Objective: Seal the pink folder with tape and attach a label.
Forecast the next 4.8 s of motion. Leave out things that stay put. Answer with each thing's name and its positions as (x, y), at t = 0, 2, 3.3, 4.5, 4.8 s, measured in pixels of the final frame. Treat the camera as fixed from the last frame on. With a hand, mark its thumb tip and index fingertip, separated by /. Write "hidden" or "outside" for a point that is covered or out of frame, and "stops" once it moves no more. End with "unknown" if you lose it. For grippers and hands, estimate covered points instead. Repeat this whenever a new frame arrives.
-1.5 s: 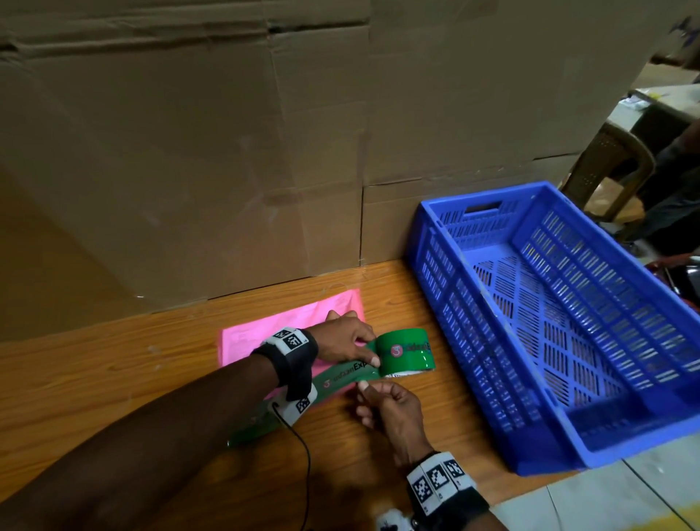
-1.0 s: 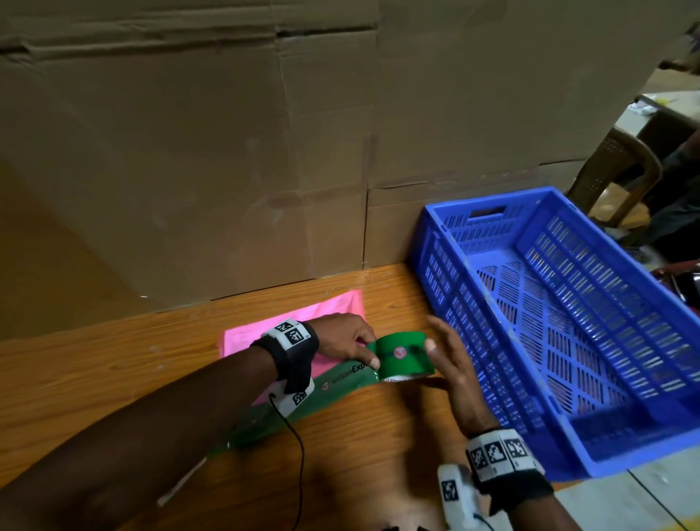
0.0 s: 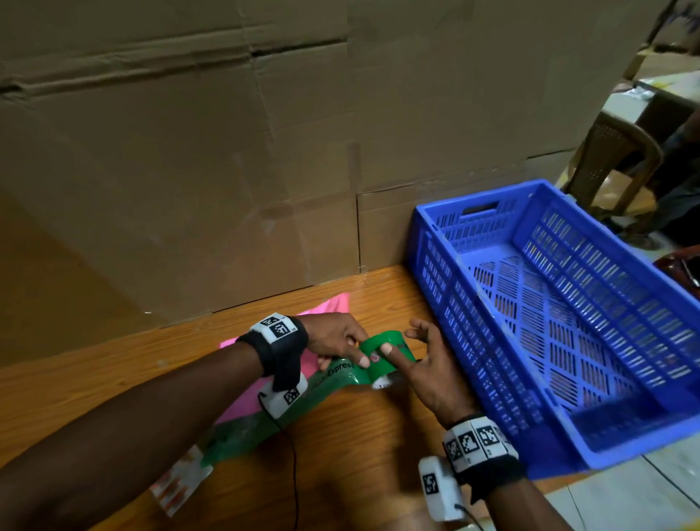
pink folder: (287, 356) (286, 391) stops
green tape roll: (387, 357) (260, 450) (254, 442) (320, 444) (316, 438)
left hand: (370, 362)/(369, 361) (253, 452)/(262, 433) (250, 443)/(259, 459) (244, 426)/(245, 449) (236, 420)/(238, 447)
right hand: (385, 347)/(410, 321) (229, 423)/(257, 432) (235, 408)/(255, 420) (292, 422)/(316, 425) (311, 428)/(323, 430)

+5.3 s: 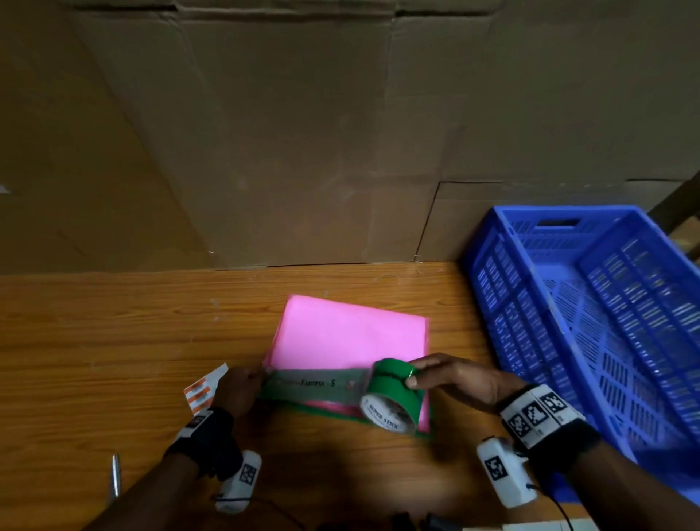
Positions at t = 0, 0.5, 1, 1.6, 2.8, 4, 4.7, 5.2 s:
green tape roll: (393, 395) (440, 423) (495, 436) (478, 426) (475, 406) (476, 396) (470, 402) (470, 402)
yellow-handled scissors: (115, 482) (115, 482) (115, 482) (115, 482) (115, 482) hidden (133, 503) (406, 428)
left hand: (271, 364)/(267, 389) (269, 368)/(264, 391) (274, 374)/(270, 387) (275, 379)/(266, 381) (327, 456)/(314, 399) (177, 436)/(147, 431) (176, 426)/(179, 419) (381, 389)/(367, 385)
right hand: (405, 388)/(392, 392) (450, 405)/(454, 414) (462, 395)/(488, 422) (445, 399)/(474, 394) (365, 429)/(373, 391) (451, 413)/(473, 384) (388, 401)/(383, 407) (407, 457)/(410, 431)

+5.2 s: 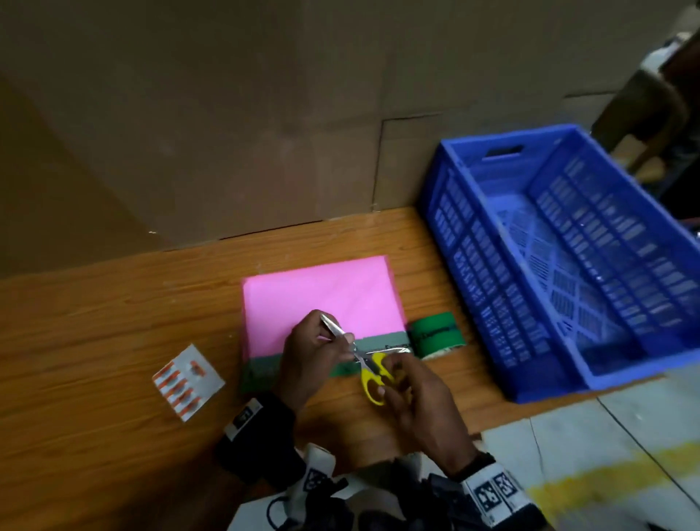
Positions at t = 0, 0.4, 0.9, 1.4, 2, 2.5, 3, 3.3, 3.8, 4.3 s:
green tape roll: (435, 335) (435, 335) (413, 340) (414, 330) (426, 321) (453, 303) stops
yellow-handled scissors: (364, 361) (475, 301) (406, 278) (389, 278) (405, 272) (431, 311) (432, 413) (415, 377) stops
left hand: (349, 337)/(336, 335) (399, 308)/(415, 291) (404, 354)/(403, 328) (392, 347)/(383, 334) (392, 345)/(404, 319) (394, 343)/(411, 315) (391, 347)/(412, 323) (391, 346)/(411, 322) (392, 347)/(413, 315) (393, 344)/(408, 321)
right hand: (383, 393)/(382, 370) (451, 326)/(457, 325) (403, 301)/(414, 303) (392, 301)/(405, 297) (407, 290)/(418, 288) (421, 336)/(430, 341) (425, 418)/(425, 438) (411, 380)/(413, 403) (409, 389)/(413, 404) (414, 389)/(421, 386)

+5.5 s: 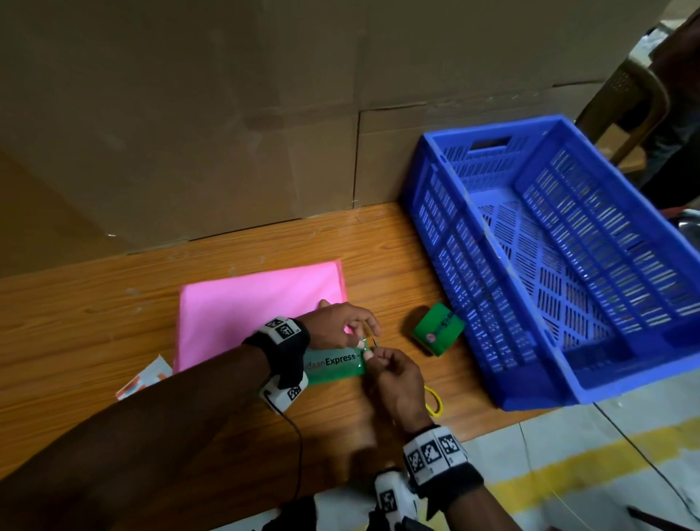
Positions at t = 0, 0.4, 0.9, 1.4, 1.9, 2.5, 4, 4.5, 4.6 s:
left hand: (361, 345)/(377, 335) (361, 342)/(372, 336) (362, 346)/(356, 347) (358, 344)/(366, 339) (353, 347)/(354, 349) (346, 330)/(343, 340) (211, 405)/(225, 379) (188, 409)/(193, 369) (186, 407)/(174, 366)
right hand: (366, 355)/(369, 359) (362, 356)/(365, 356) (358, 358)/(354, 364) (355, 356)/(355, 356) (356, 361)/(346, 362) (343, 354)/(339, 356) (322, 363)/(304, 351) (356, 364)/(341, 347) (349, 356)/(348, 342)

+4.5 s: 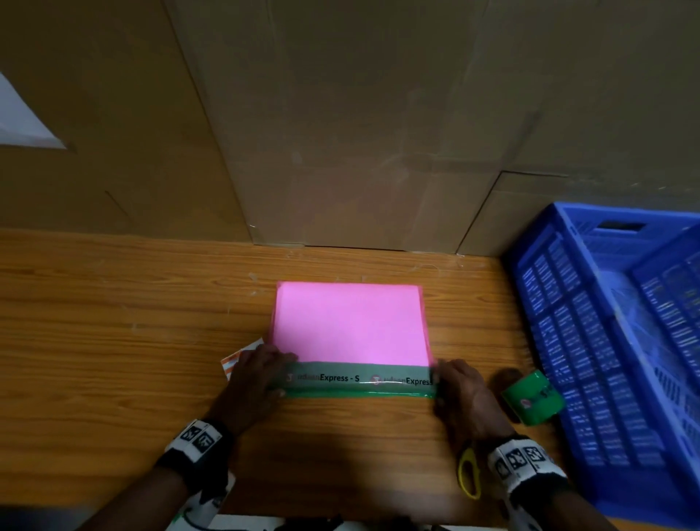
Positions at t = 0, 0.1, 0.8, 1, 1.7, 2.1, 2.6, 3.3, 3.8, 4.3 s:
pink folder: (350, 335) (350, 335) (350, 335) (348, 332) (356, 321) (357, 320) (360, 297) (370, 372) (372, 379) (372, 379)
left hand: (280, 394)/(294, 359) (279, 392)/(279, 352) (272, 388)/(270, 358) (261, 372)/(268, 355) (282, 358)/(284, 350) (276, 364)/(286, 354) (272, 304)/(281, 302) (305, 302)/(311, 307) (349, 337)/(354, 313) (340, 330)/(346, 313)
right hand: (441, 405)/(430, 383) (437, 395)/(440, 381) (428, 394)/(433, 388) (440, 395)/(439, 385) (430, 369)/(441, 357) (428, 375)/(435, 359) (444, 326)/(440, 316) (433, 318)/(432, 319) (357, 333)/(358, 311) (419, 325)/(415, 315)

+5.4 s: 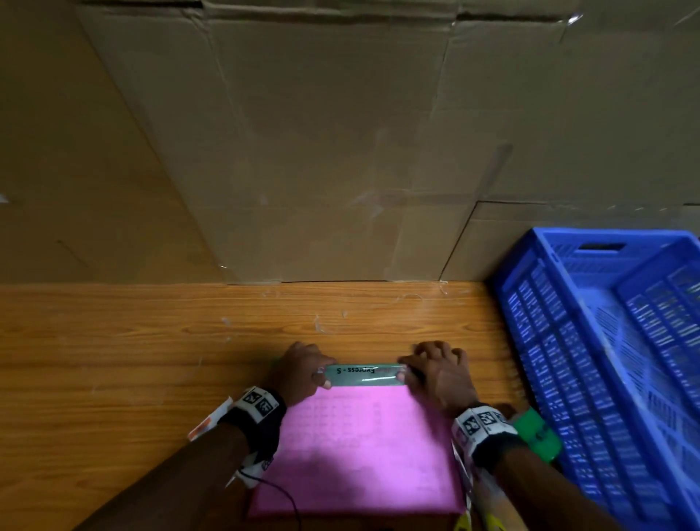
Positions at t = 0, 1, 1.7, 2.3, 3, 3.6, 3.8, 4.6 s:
pink folder: (361, 438) (361, 438) (361, 438) (364, 400) (359, 401) (357, 374) stops
white and orange label sheet: (211, 420) (211, 420) (211, 420) (211, 420) (211, 420) (211, 420) (211, 420) (192, 481)
left hand: (329, 381)/(337, 361) (344, 401)/(353, 378) (297, 392)/(306, 361) (308, 356)/(303, 330) (300, 453)/(310, 442) (329, 469)/(328, 415) (295, 462)/(297, 417) (198, 447)/(209, 434)
right hand: (399, 376)/(400, 359) (352, 389)/(355, 356) (403, 386)/(404, 351) (433, 353)/(429, 333) (407, 475)/(406, 440) (358, 454)/(362, 408) (374, 449)/(384, 399) (228, 439)/(213, 432)

